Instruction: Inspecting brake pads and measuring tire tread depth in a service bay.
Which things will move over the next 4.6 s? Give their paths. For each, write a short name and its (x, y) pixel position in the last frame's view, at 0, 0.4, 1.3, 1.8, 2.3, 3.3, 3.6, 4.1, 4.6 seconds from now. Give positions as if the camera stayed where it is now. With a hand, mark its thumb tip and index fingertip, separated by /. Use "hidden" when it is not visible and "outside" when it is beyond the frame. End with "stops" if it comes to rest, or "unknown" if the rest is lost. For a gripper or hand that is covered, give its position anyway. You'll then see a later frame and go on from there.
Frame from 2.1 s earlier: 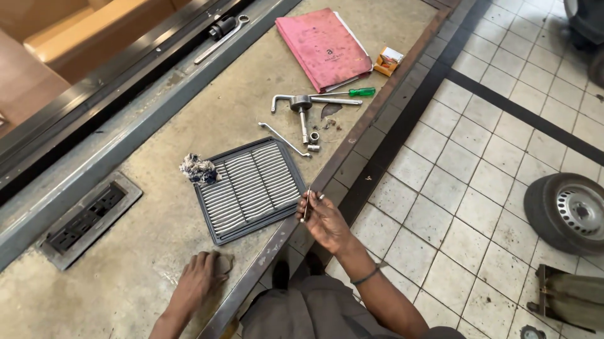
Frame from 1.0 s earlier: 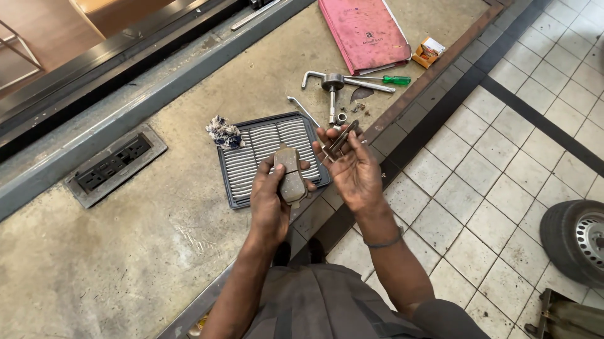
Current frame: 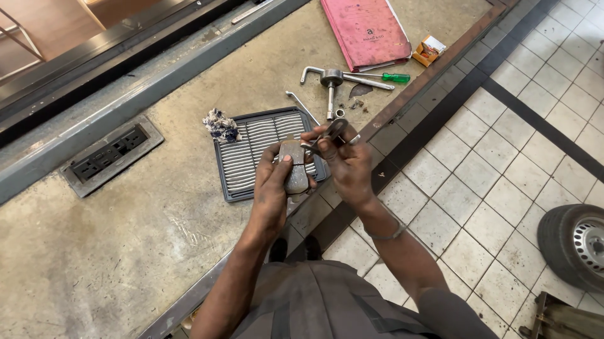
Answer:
small metal depth gauge: (329, 135) (314, 140) (311, 144) (309, 145) (307, 146) (306, 149) (316, 140) (325, 168) (327, 174)
left hand: (288, 156)/(290, 143) (287, 153)/(292, 142) (291, 145)/(292, 141) (292, 145)/(289, 139) (292, 146)/(291, 137) (291, 147)/(289, 137) (290, 147)/(282, 127) (311, 170)/(315, 166) (323, 179)/(321, 171)
right hand: (323, 143)/(318, 130) (309, 154)/(311, 137) (308, 155)/(315, 151) (307, 156)/(316, 152) (307, 156)/(314, 153) (305, 158)/(314, 155) (313, 156)/(316, 153) (332, 187)/(335, 180) (337, 195)/(335, 186)

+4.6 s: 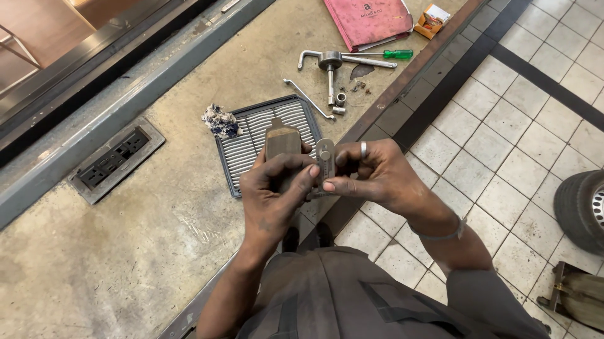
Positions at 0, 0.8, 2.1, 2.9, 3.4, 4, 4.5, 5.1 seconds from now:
worn brake pad: (283, 150) (256, 177) hidden hidden hidden hidden hidden hidden
small metal depth gauge: (325, 164) (300, 166) hidden (265, 204) stops
blue and white cotton rag: (221, 121) (221, 121) (234, 185) (252, 123) stops
pink folder: (368, 18) (368, 18) (368, 18) (368, 18) (368, 18) outside outside outside
left hand: (316, 171)/(314, 163) (273, 172)/(263, 159) (222, 169)/(227, 180) (334, 232)/(332, 232) unknown
right hand: (332, 187)/(330, 177) (302, 184)/(308, 182) (258, 201)/(255, 188) (386, 242)/(386, 243) (419, 140)/(417, 142) outside outside outside

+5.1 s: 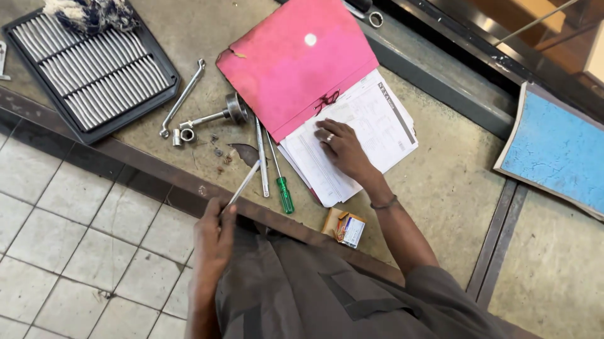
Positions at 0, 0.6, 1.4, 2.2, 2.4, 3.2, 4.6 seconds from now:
white ballpoint pen: (241, 187) (270, 178) (328, 178) (268, 82) (257, 80) (356, 160) (341, 172)
loose printed sheets with receipt: (357, 137) (372, 139) (400, 132) (432, 185) (424, 180) stops
white bound form page: hidden hidden (322, 140) (329, 87) (309, 78) (335, 112) (299, 74)
left hand: (231, 206)/(230, 212) (261, 195)/(258, 203) (307, 189)/(306, 174) (276, 111)/(268, 114) (255, 103)/(248, 103) (315, 152)/(306, 154) (285, 137)/(291, 127)
right hand: (321, 145)/(316, 134) (339, 167)/(338, 157) (365, 189)/(359, 174) (370, 197)/(371, 188) (331, 190)/(328, 174) (349, 142)/(336, 148) (320, 174)/(320, 170)

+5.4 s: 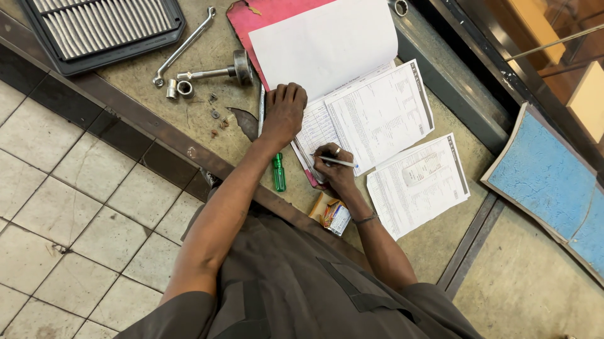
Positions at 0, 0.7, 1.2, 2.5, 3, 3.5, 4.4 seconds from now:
white ballpoint pen: (337, 161) (334, 159) (334, 159) (336, 159) (336, 159) (337, 160) (314, 158)
left hand: (296, 107)/(302, 100) (296, 106)/(302, 100) (297, 106)/(302, 99) (296, 108)/(302, 99) (296, 107)/(302, 99) (297, 107)/(302, 99) (273, 159)/(274, 150)
right hand: (316, 158)/(317, 154) (313, 157)/(314, 153) (315, 156)/(316, 153) (317, 156)/(317, 153) (317, 157)/(317, 154) (317, 157)/(317, 154) (293, 156)/(301, 151)

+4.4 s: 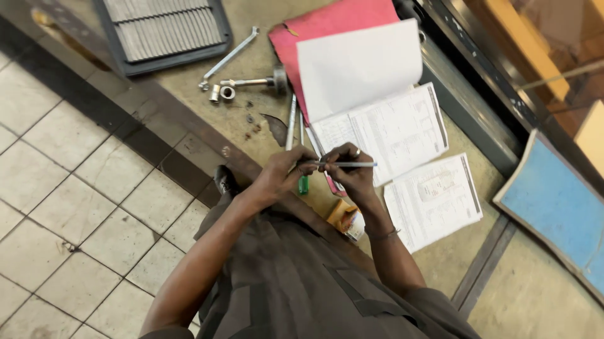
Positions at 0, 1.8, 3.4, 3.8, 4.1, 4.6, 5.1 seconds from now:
left hand: (313, 164)/(313, 156) (16, 229)/(18, 230) outside outside outside outside outside

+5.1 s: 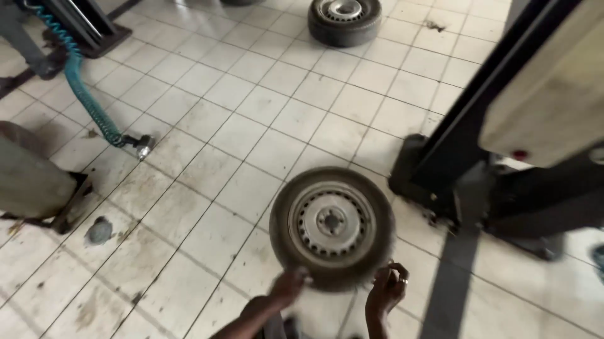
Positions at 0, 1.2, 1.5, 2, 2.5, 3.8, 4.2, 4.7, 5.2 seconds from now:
small metal depth gauge: (392, 276) (351, 278) (378, 269) (388, 182) (328, 123) (229, 97) (228, 94) (231, 90) (241, 84)
tire on steel rim: (332, 227) (310, 196) (320, 194) (317, 161) (278, 186) (270, 188) (270, 190) (272, 188) (276, 187)
left hand: (308, 283)/(306, 277) (345, 212)/(356, 197) (345, 201)/(357, 182) (261, 128)/(257, 113) (271, 167)/(237, 146) (229, 106)/(229, 106) (227, 102)/(226, 104) (228, 99)/(225, 95) (236, 102)/(234, 101)
right hand: (386, 268)/(388, 267) (365, 269)/(356, 271) (395, 260)/(379, 259) (382, 180)/(374, 186) (334, 104)/(319, 117) (232, 90)/(232, 91) (232, 96)/(237, 93) (239, 94)/(248, 97) (248, 75)/(249, 80)

